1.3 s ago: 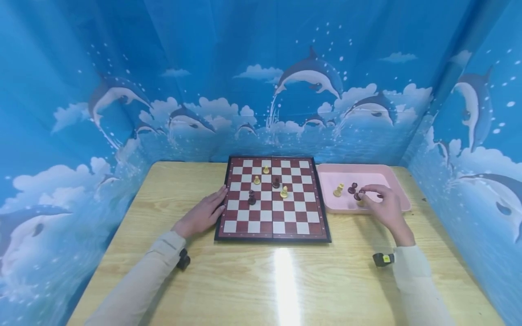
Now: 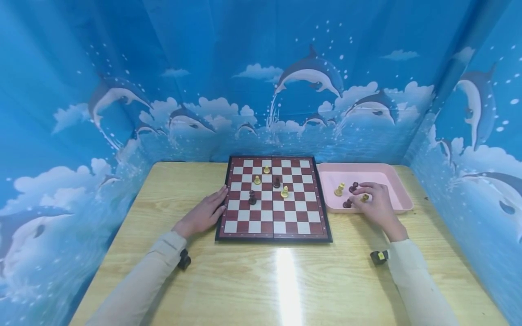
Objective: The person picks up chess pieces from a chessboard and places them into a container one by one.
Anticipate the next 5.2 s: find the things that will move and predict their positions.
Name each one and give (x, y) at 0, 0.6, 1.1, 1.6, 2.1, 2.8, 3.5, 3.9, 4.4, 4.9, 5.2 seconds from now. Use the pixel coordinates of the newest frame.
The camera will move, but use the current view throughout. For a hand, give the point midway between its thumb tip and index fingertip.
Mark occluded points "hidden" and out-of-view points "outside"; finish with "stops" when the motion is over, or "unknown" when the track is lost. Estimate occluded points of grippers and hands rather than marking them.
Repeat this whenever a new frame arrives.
gold chess piece: (285, 192) (285, 192) (285, 192) (285, 192) (285, 192) (285, 192) (285, 194) (285, 186) (294, 188) (319, 189) (337, 190)
right hand: (353, 197) (345, 196) (333, 194) (316, 193) (297, 190) (285, 189) (283, 191) (285, 183) (294, 184) (321, 185) (341, 185)

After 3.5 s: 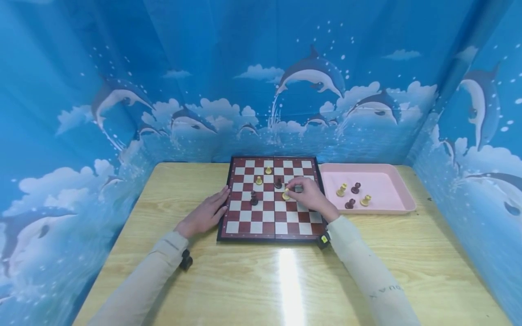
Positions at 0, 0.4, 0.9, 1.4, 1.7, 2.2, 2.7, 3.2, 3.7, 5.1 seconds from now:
gold chess piece: (286, 195) (287, 187) (295, 188) (321, 190) (339, 191) (364, 194) (377, 195) (380, 197) (381, 198) hidden
right hand: (285, 192) (287, 184) (296, 185) (323, 186) (342, 186) (368, 189) (380, 192) (383, 192) (384, 193) (358, 190)

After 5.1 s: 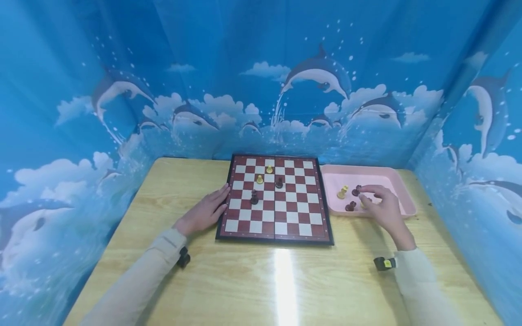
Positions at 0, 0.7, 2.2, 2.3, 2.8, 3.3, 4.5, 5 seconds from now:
dark brown chess piece: (279, 182) (279, 182) (278, 186) (278, 187) (280, 182) (288, 182) (340, 187) (367, 190)
right hand: (360, 193) (314, 194) (277, 181) (276, 182) (280, 176) (287, 180) (343, 184) (371, 186)

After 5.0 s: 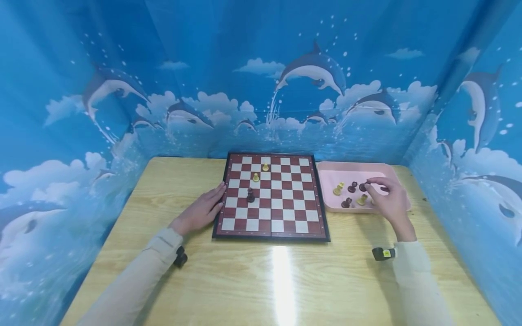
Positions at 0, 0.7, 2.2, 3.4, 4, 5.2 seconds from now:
dark brown chess piece: (363, 187) (375, 189) (375, 174) stops
right hand: (367, 182) (379, 184) (362, 178) (262, 190) (248, 193) (247, 189)

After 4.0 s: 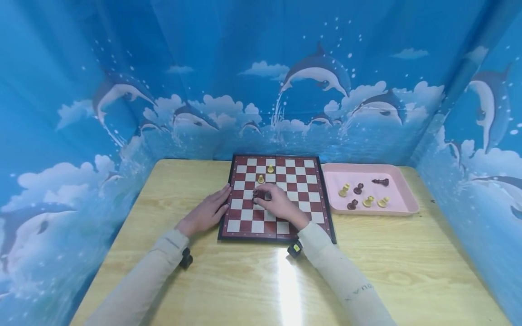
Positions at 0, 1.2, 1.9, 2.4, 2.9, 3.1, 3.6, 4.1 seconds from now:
dark brown chess piece: (256, 198) (254, 196) (272, 197) (295, 197) (326, 195) (334, 196) (350, 195) (366, 191)
right hand: (253, 195) (252, 191) (269, 195) (292, 194) (326, 190) (336, 191) (355, 190) (369, 185)

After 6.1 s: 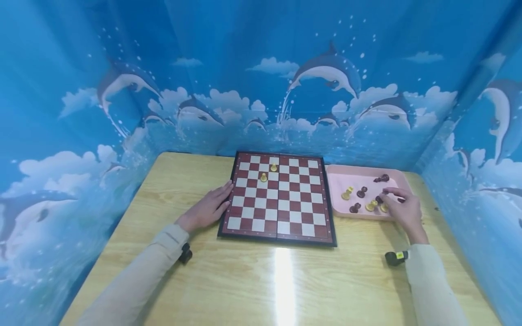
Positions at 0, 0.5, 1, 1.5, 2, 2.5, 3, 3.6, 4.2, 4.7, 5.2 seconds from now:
gold chess piece: (263, 177) (263, 177) (263, 177) (263, 177) (263, 177) (263, 177) (263, 177) (263, 180) (265, 178) (280, 184) (301, 188)
right hand: (383, 191) (382, 186) (348, 189) (304, 188) (280, 184) (271, 179) (263, 177) (261, 181) (264, 176) (279, 181) (301, 186)

